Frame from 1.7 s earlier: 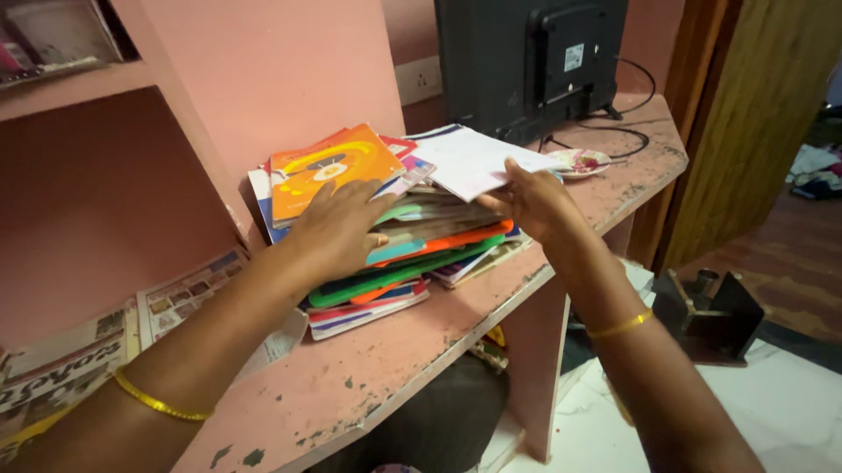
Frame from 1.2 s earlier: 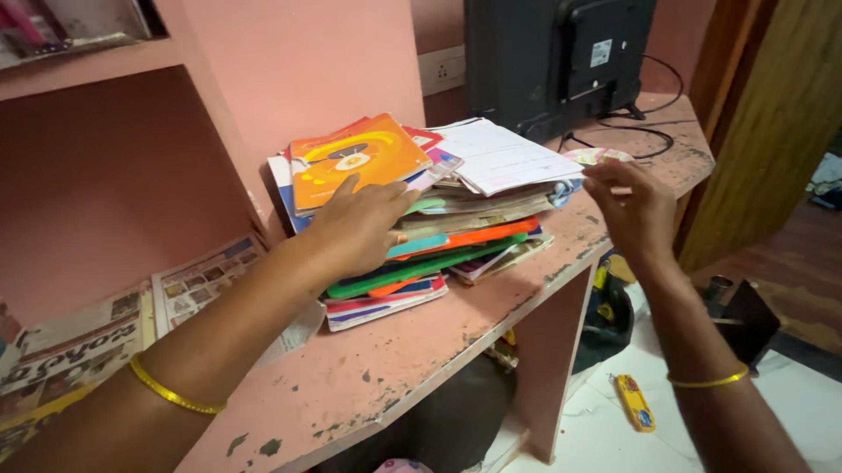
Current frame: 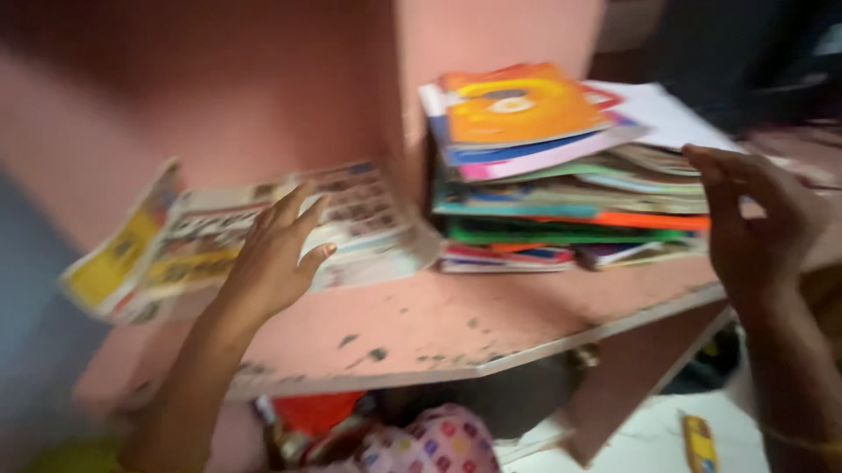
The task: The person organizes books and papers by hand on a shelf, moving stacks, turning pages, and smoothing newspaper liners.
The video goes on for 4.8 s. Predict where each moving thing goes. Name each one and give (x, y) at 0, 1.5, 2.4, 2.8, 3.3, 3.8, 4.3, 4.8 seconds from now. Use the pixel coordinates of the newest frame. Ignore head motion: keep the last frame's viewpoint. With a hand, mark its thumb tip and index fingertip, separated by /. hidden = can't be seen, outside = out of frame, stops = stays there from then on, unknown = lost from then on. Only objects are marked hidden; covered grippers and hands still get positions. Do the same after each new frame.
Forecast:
white book with grid of advertisements: (353, 206) (337, 189) (320, 206) (314, 207) (319, 197) (188, 291) (259, 289) (289, 313)
left hand: (330, 250)/(324, 197) (246, 303)/(240, 279) (251, 309)/(255, 284) (249, 311)/(252, 284) (208, 281)/(224, 253) (165, 293)/(216, 250) (224, 344)/(284, 310) (212, 317)/(282, 253)
right hand: (710, 162)/(704, 160) (325, 240)/(315, 221) (285, 255)/(314, 253) (289, 275)/(298, 253) (316, 188)/(317, 186) (209, 399)/(187, 366) (362, 339)/(372, 303) (408, 382)/(402, 344)

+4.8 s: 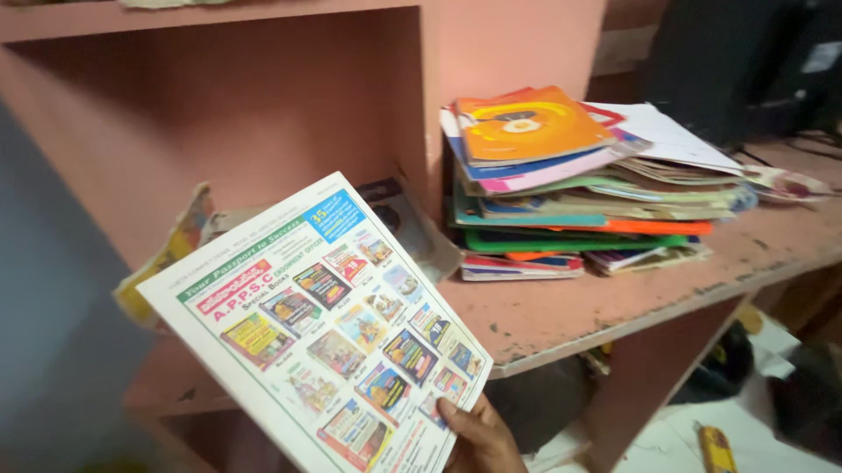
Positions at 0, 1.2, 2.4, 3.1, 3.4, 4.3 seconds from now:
white book with grid of advertisements: (335, 328) (565, 114) (555, 116) stops
blue Hindi workbook: (391, 217) (391, 217) (351, 210) (353, 213) (348, 217) (345, 194)
left hand: (280, 330)/(332, 272) (528, 97)/(516, 98) (283, 305)/(268, 282) (285, 307)/(271, 282) (285, 311)/(271, 287) (285, 314)/(273, 289)
right hand: (448, 397)/(438, 359) (612, 122)/(592, 120) (315, 252)/(316, 239) (323, 265)/(318, 246) (351, 261)/(295, 227) (353, 220)/(342, 194)

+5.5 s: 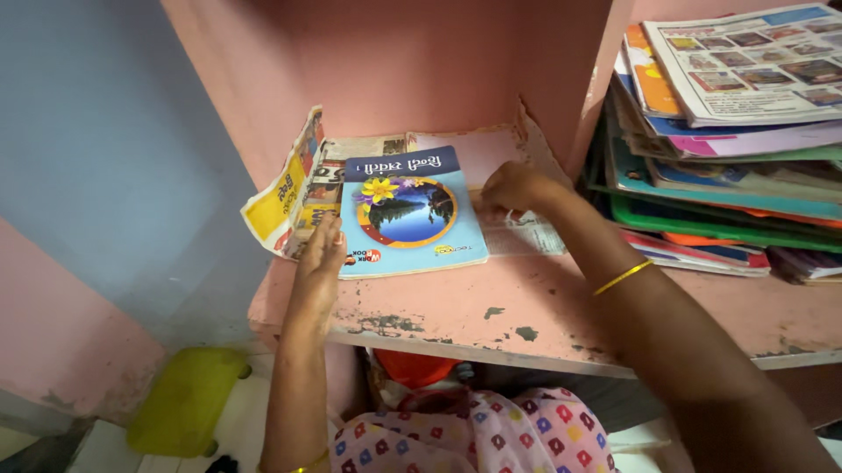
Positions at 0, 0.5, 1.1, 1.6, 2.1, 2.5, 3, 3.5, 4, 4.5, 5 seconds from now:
white book with grid of advertisements: (753, 64) (753, 64) (753, 64) (753, 64) (753, 64) (752, 72) (702, 69) (733, 48) (771, 59) stops
blue Hindi workbook: (409, 213) (409, 214) (392, 202) (431, 189) (613, 225) outside outside outside outside stops
left hand: (340, 235)/(329, 214) (350, 241)/(335, 215) (339, 238)/(324, 214) (331, 245)/(303, 212) (538, 266)/(527, 211) outside outside outside (825, 241)/outside (358, 253)/(347, 215) (341, 263)/(328, 232)
right hand: (487, 203)/(492, 212) (477, 204)/(484, 212) (443, 200)/(445, 176) (509, 183)/(487, 137) outside/(766, 290) outside outside outside outside (657, 232)/(637, 200) (502, 243)/(490, 224)

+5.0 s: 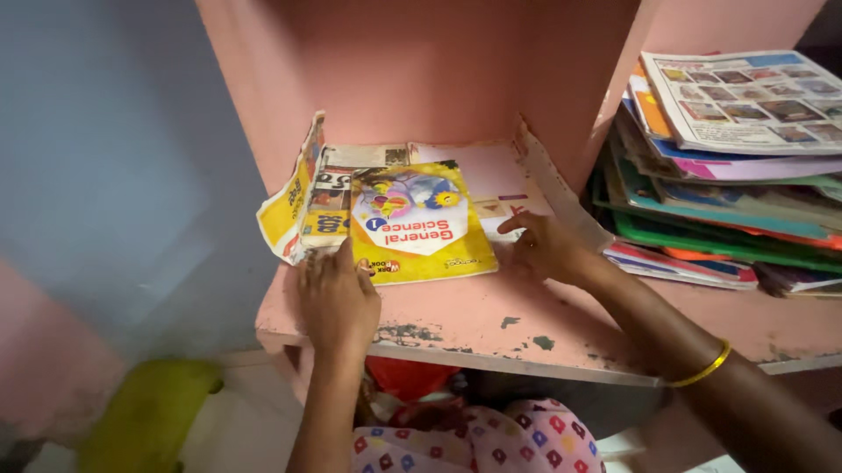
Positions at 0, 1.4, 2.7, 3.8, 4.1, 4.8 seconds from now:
yellow General Science workbook: (418, 221) (645, 156) outside outside stops
white book with cream border: (493, 181) (493, 181) (493, 181) (493, 181) (493, 181) (476, 178)
left hand: (360, 271)/(347, 239) (352, 286)/(353, 263) outside (395, 258)/(390, 226) (402, 272)/(397, 247) (405, 270)/(392, 245)
right hand: (517, 252)/(503, 233) (733, 234)/(709, 230) outside (660, 299)/(620, 279) (501, 208)/(489, 199) (436, 236)/(438, 220)

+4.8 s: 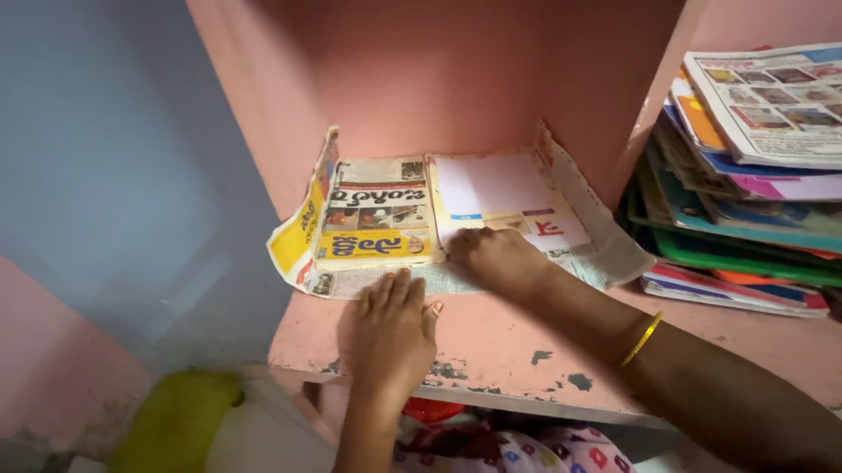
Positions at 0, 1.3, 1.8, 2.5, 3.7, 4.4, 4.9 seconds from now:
white book with cream border: (503, 201) (481, 205) (422, 148) (417, 126) outside outside outside
left hand: (430, 308)/(416, 279) (425, 177)/(425, 164) (351, 140)/(350, 112) (312, 130)/(340, 116) (766, 261)/(786, 234) (797, 319)/(803, 304) (443, 317)/(447, 285)
right hand: (462, 267)/(463, 249) (454, 264)/(450, 251) (531, 166)/(526, 146) (495, 185)/(487, 179) outside outside outside

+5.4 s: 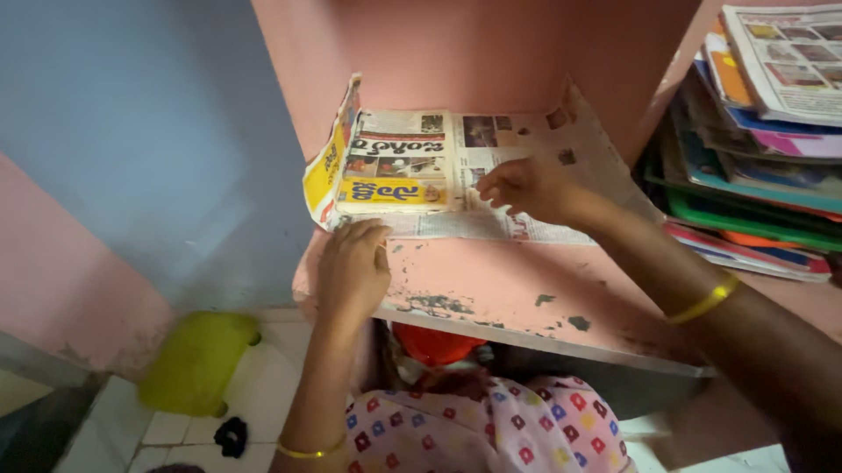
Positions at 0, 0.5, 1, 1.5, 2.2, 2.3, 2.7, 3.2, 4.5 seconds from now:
folded newspaper with yellow masthead: (396, 162) (389, 151) (391, 152) (444, 156) (456, 168) (455, 167) (457, 166) (476, 167) (441, 69)
left hand: (378, 247)/(385, 229) (355, 241)/(363, 240) (355, 241)/(361, 234) (357, 237)/(365, 238) (418, 198)/(411, 200) (421, 197)/(413, 198) (409, 164)/(397, 163) (443, 114)/(439, 125) (370, 100)/(357, 37)
right hand: (496, 195)/(483, 188) (377, 201)/(377, 190) (379, 211)/(375, 197) (507, 146)/(507, 137) (540, 173)/(544, 171) (535, 177)/(546, 168) (525, 176)/(531, 168) (527, 176)/(531, 172) (539, 206)/(496, 165)

